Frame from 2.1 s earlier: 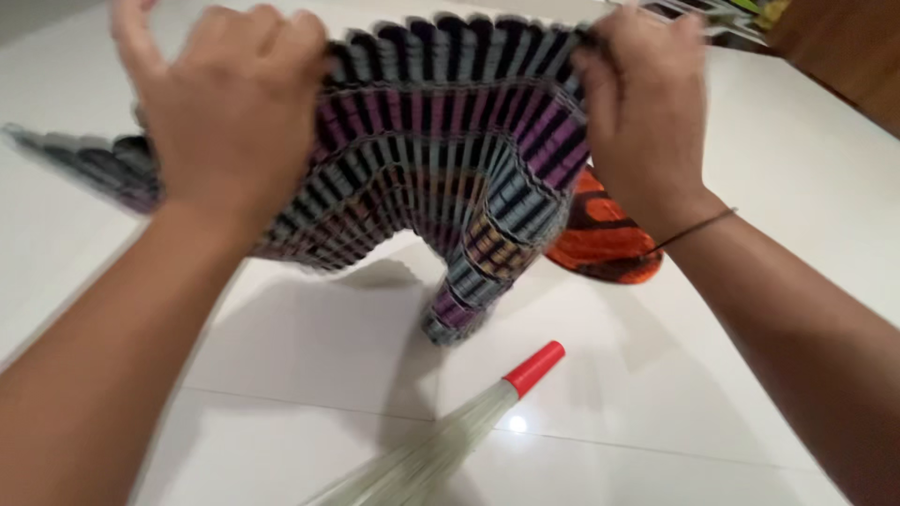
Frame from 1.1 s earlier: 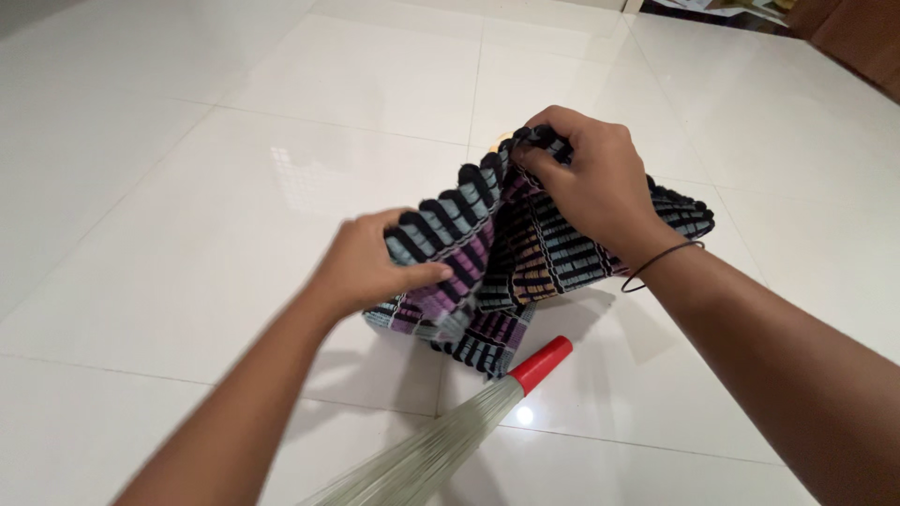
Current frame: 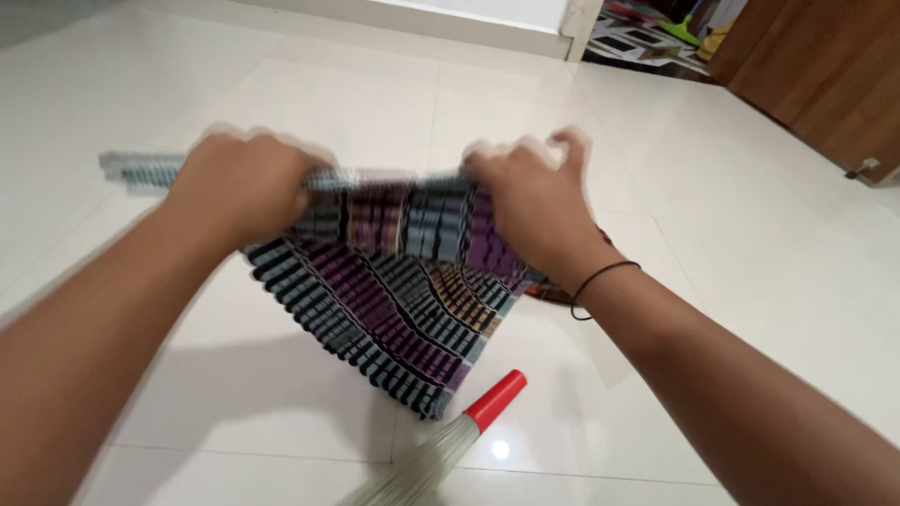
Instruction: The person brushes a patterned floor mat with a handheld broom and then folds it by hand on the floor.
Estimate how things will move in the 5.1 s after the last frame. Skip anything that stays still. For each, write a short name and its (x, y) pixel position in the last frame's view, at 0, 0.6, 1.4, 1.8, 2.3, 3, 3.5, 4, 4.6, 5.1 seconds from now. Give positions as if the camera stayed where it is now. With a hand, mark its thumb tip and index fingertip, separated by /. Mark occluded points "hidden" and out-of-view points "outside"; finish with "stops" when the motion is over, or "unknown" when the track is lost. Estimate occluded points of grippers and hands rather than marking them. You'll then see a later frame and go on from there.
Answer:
striped woven floor mat: (401, 260) (417, 281) (430, 342) (423, 320) (464, 222) (508, 303) (507, 296) (515, 298) (487, 302) (461, 316)
left hand: (295, 173)/(329, 164) (345, 211)/(360, 201) (407, 282)/(407, 244) (303, 236)/(314, 220) (438, 167)/(442, 126) (581, 350)/(564, 331) (595, 386)/(593, 348) (628, 391)/(629, 345) (592, 361)/(601, 334) (567, 322)/(561, 287)
right hand: (504, 171)/(473, 161) (545, 186)/(510, 172) (461, 262)/(440, 246) (445, 197)/(414, 188) (568, 101)/(564, 69) (635, 289)/(612, 266) (658, 351)/(620, 340) (630, 356)/(616, 330) (600, 360)/(610, 322) (596, 338)/(624, 308)

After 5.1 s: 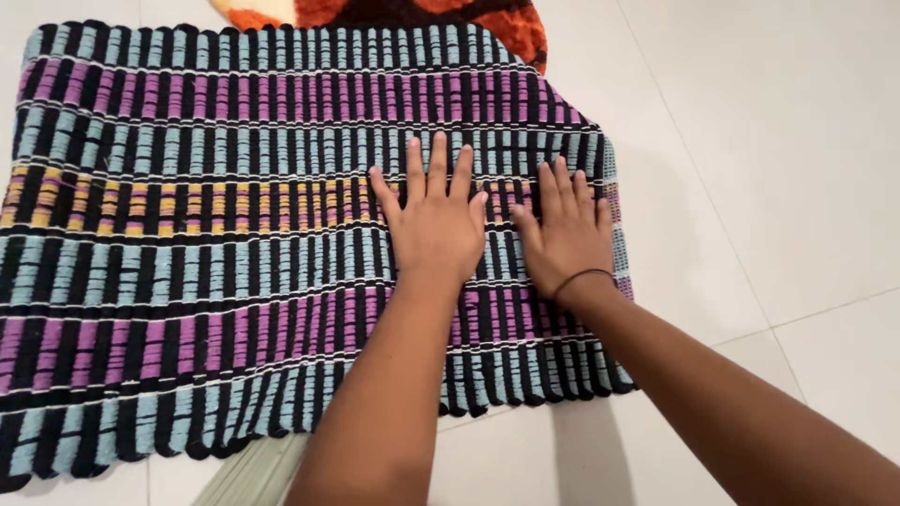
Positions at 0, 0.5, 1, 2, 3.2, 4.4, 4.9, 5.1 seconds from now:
striped woven floor mat: (309, 211) (309, 211) (309, 211) (343, 238) (287, 218) (321, 251) (343, 259) (345, 260)
left hand: (480, 196)/(467, 150) (346, 226)/(330, 174) (161, 253)/(113, 199) (123, 234)/(112, 224) (184, 308)/(120, 259) (361, 315)/(335, 268) (467, 331)/(417, 294) (502, 347)/(427, 294)
right hand: (517, 208)/(546, 162) (446, 217)/(456, 165) (430, 200)/(452, 150) (142, 296)/(137, 210) (247, 312)/(227, 242) (376, 331)/(355, 277) (456, 318)/(418, 295) (451, 307)/(418, 290)

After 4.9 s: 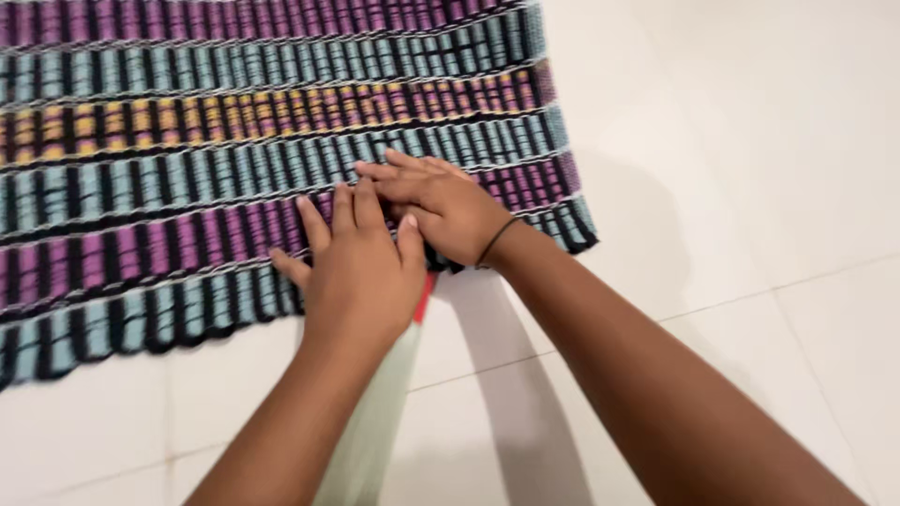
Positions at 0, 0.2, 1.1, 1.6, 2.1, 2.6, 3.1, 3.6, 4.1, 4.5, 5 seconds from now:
striped woven floor mat: (267, 124) (268, 123) (220, 84) stops
hand broom with red handle: (382, 408) (382, 408) (168, 318) (23, 390) outside outside (317, 109) (327, 81) outside (389, 49) (379, 3)
left hand: (409, 227)/(359, 185) (445, 246)/(369, 182) (335, 316)/(331, 251) (234, 371)/(213, 301) (134, 434)/(139, 363) (191, 326)/(179, 278) (369, 176)/(384, 124) (372, 175)/(364, 92) (397, 171)/(384, 103) (399, 171)/(384, 103) (391, 166)/(370, 102)
right hand: (401, 216)/(361, 187) (395, 201)/(363, 183) (345, 182)/(354, 128) (235, 327)/(222, 279) (173, 425)/(183, 362) (224, 339)/(252, 265) (385, 202)/(415, 141) (392, 181)/(398, 104) (510, 109)/(556, 44) (462, 149)/(449, 70) (426, 123)/(434, 45)

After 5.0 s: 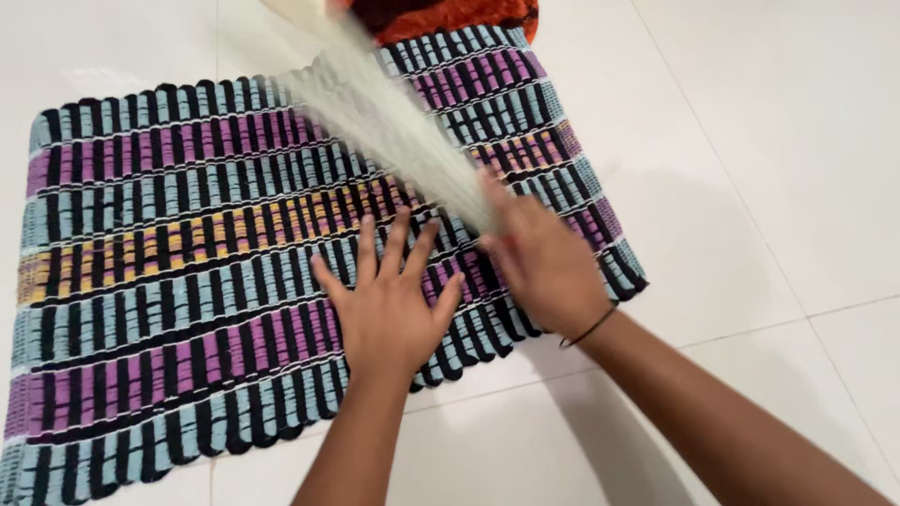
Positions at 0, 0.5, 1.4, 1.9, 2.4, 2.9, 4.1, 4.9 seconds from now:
hand broom with red handle: (443, 176) (533, 161) (502, 149) (363, 224) (294, 219) (299, 121) (253, 235) (255, 256)
left hand: (455, 281)/(429, 229) (456, 295)/(425, 241) (363, 323)/(344, 255) (362, 330)/(338, 259) (269, 406)/(272, 332) (277, 398)/(275, 328) (145, 486)/(93, 402) (62, 459)/outside
right hand: (484, 246)/(483, 185) (560, 217)/(566, 164) (526, 212)/(526, 157) (435, 249)/(406, 210) (390, 238)/(351, 202) (359, 164)/(331, 124) (332, 262)/(292, 222) (326, 292)/(300, 243)

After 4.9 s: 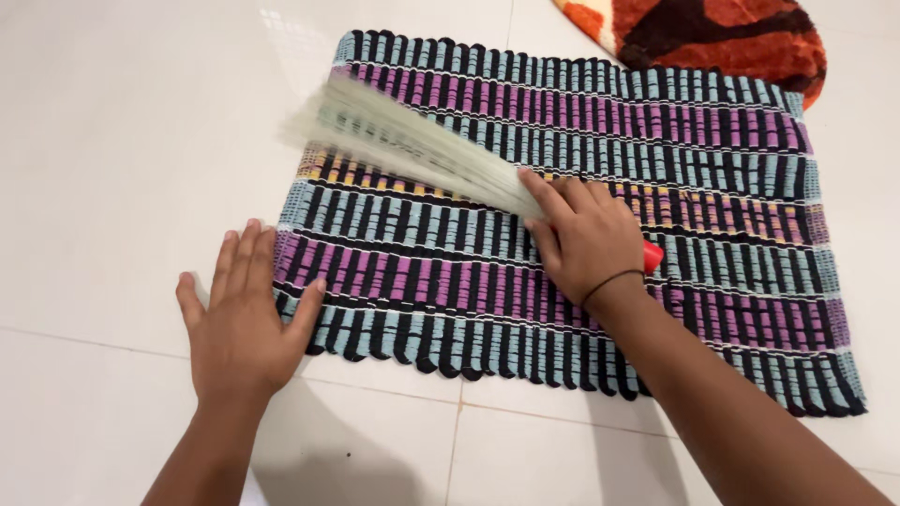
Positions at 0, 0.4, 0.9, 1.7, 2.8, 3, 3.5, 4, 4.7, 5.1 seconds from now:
hand broom with red handle: (485, 180) (447, 285) (481, 220) (513, 255) (561, 261) (622, 248) (612, 245) (711, 262) (691, 265) (761, 243)
left hand: (312, 284)/(263, 233) (274, 269)/(246, 230) (270, 273)/(248, 233) (313, 284)/(291, 246) (540, 321)/(515, 257) (541, 288)/(496, 234) (540, 283)/(493, 239) stops
right hand: (529, 229)/(526, 180) (552, 311)/(527, 276) (509, 250)/(486, 199) (572, 288)/(540, 237) (564, 320)/(570, 253) (619, 289)/(633, 230) (596, 292)/(632, 230) (698, 298)/(728, 245) (677, 306)/(708, 254) (718, 284)/(782, 234)

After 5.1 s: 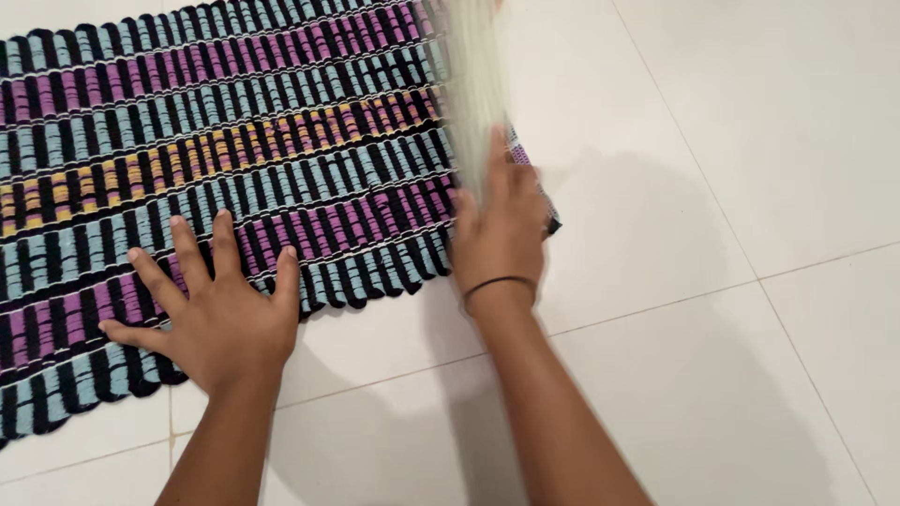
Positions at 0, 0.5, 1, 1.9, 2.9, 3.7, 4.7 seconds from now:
hand broom with red handle: (485, 148) (452, 181) (352, 161) (337, 171) (361, 128) (276, 125) (194, 61)
left hand: (285, 255)/(216, 219) (285, 252)/(215, 218) (284, 247)/(215, 209) (290, 246)/(223, 202) (298, 251)/(229, 206) (300, 249)/(232, 205) (306, 250)/(238, 197)
right hand: (462, 202)/(500, 133) (452, 225)/(464, 161) (369, 214)/(363, 139) (391, 189)/(354, 141) (399, 146)/(360, 114) (316, 140)/(272, 108) (206, 95)/(159, 41)

